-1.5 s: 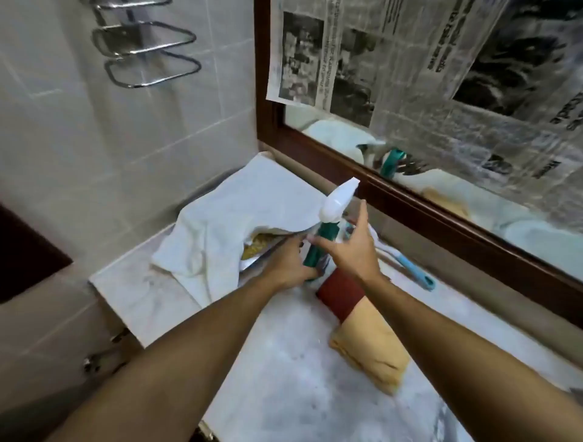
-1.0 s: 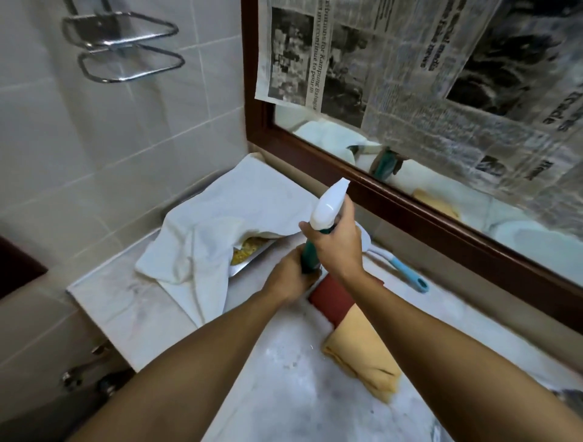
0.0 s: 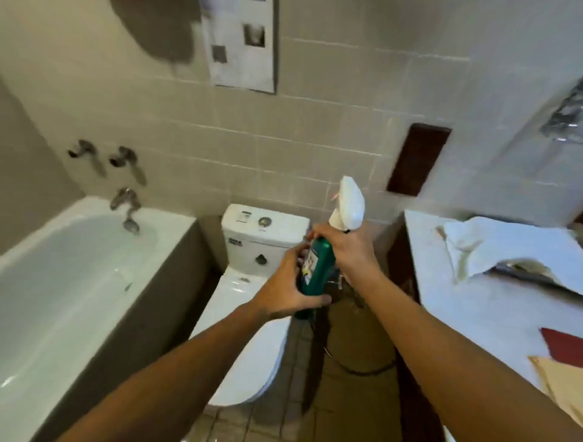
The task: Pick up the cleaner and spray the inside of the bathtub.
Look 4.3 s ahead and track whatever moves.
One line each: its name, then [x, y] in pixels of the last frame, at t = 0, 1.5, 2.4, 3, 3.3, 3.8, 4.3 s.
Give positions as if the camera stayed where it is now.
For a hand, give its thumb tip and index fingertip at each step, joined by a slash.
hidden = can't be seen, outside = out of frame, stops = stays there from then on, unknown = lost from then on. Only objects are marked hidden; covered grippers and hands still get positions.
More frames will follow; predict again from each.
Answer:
green spray bottle with white trigger: [324, 255] outside outside outside outside outside [11, 346]
left hand: [332, 299]/[312, 247] outside outside outside outside outside [33, 346]/[19, 346]
right hand: [310, 226]/[319, 226] outside outside outside outside outside outside

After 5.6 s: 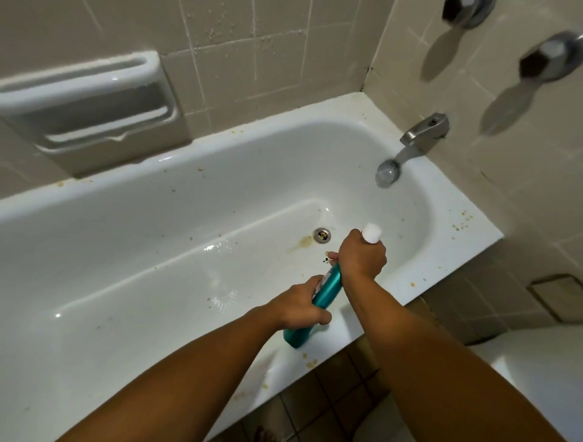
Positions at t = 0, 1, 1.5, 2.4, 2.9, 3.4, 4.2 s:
green spray bottle with white trigger: [329, 287] [216, 352] [178, 375] [16, 432] outside outside outside
left hand: [331, 319]/[325, 283] [195, 392]/[218, 355] [155, 416]/[177, 384] outside/[22, 439] outside outside/[3, 392] outside
right hand: [359, 234]/[355, 239] [268, 286]/[264, 306] [217, 302]/[230, 325] [65, 346]/[85, 365] outside outside outside

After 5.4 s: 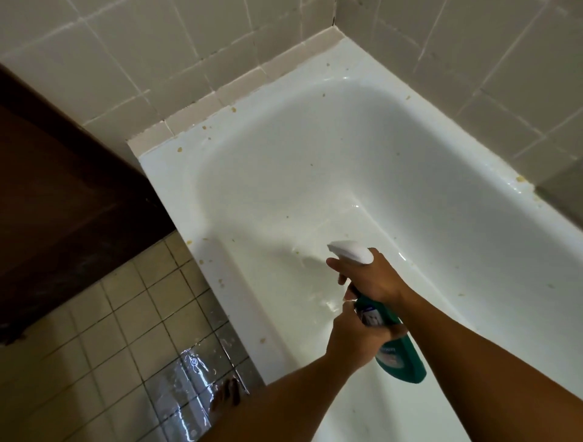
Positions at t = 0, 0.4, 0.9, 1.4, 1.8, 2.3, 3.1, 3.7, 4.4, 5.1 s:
green spray bottle with white trigger: [376, 313] [384, 327] [395, 346] [402, 361] [406, 364] [396, 329] hidden hidden hidden hidden
left hand: [416, 323]/[370, 296] [425, 341]/[374, 304] [445, 359]/[388, 323] [438, 366]/[389, 340] [445, 385]/[394, 347] [415, 365]/[383, 298] unknown
right hand: [330, 256]/[334, 252] [332, 276]/[337, 279] [344, 298]/[360, 315] [345, 311]/[356, 323] [352, 316]/[367, 332] [374, 278]/[386, 261] unknown

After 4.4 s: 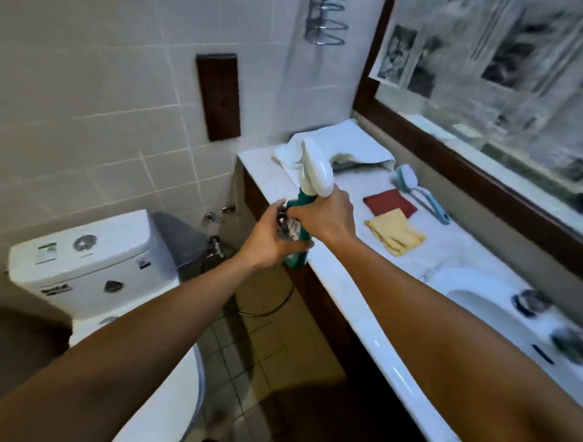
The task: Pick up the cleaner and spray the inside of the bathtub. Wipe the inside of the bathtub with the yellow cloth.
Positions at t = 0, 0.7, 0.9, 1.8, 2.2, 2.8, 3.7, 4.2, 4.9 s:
green spray bottle with white trigger: [302, 215] [360, 162] [361, 164] [360, 169] [360, 169] [360, 169] hidden hidden hidden
yellow cloth: [394, 231] [394, 231] [394, 231] [394, 231] [401, 227] [380, 226] outside hidden hidden
left hand: [312, 246]/[290, 203] [363, 184]/[356, 163] [363, 185]/[356, 166] [356, 219]/[351, 217] [358, 231]/[357, 223] [379, 218]/[380, 215] outside unknown
right hand: [290, 208]/[309, 199] [357, 157]/[367, 151] [357, 159]/[367, 153] [370, 207]/[385, 209] [391, 235]/[390, 230] [394, 214]/[388, 213] outside unknown

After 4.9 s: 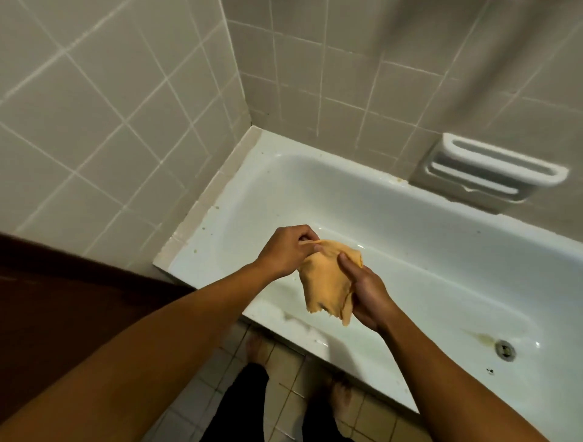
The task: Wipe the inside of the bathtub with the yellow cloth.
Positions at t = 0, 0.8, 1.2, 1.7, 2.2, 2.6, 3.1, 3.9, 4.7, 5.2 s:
yellow cloth: [329, 280] [266, 210] [258, 202] [263, 197] [269, 195] [268, 198] [268, 183] [287, 199] [267, 221] [263, 233]
left hand: [319, 245]/[317, 243] [266, 201]/[265, 188] [266, 189]/[262, 171] [263, 183]/[261, 167] [269, 187]/[261, 166] [267, 188]/[261, 166] [261, 180]/[256, 161] [268, 190]/[264, 165] [266, 191]/[260, 173] [262, 226]/[266, 214]
right hand: [341, 255]/[332, 257] [274, 209]/[273, 213] [250, 204]/[260, 198] [258, 199]/[267, 192] [266, 189]/[272, 190] [267, 192]/[275, 192] [257, 180]/[267, 173] [279, 196]/[289, 190] [270, 213]/[267, 210] [263, 225]/[264, 222]

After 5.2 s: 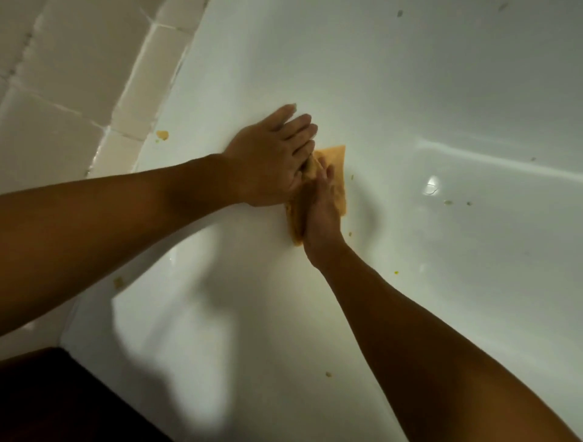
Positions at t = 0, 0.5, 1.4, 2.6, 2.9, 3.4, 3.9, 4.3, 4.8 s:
yellow cloth: [318, 191] [322, 200] [309, 312] [420, 387] [481, 419] outside outside outside outside
left hand: [312, 171]/[319, 133] [321, 177]/[326, 134] [323, 258]/[333, 227] [377, 360]/[366, 335] [421, 385]/[402, 353] [494, 424]/[466, 387] [491, 429]/[466, 387] outside/[532, 421] outside
right hand: [314, 166]/[316, 160] [284, 198]/[317, 180] [283, 318]/[297, 288] [418, 412]/[390, 370] outside/[456, 404] outside outside outside outside

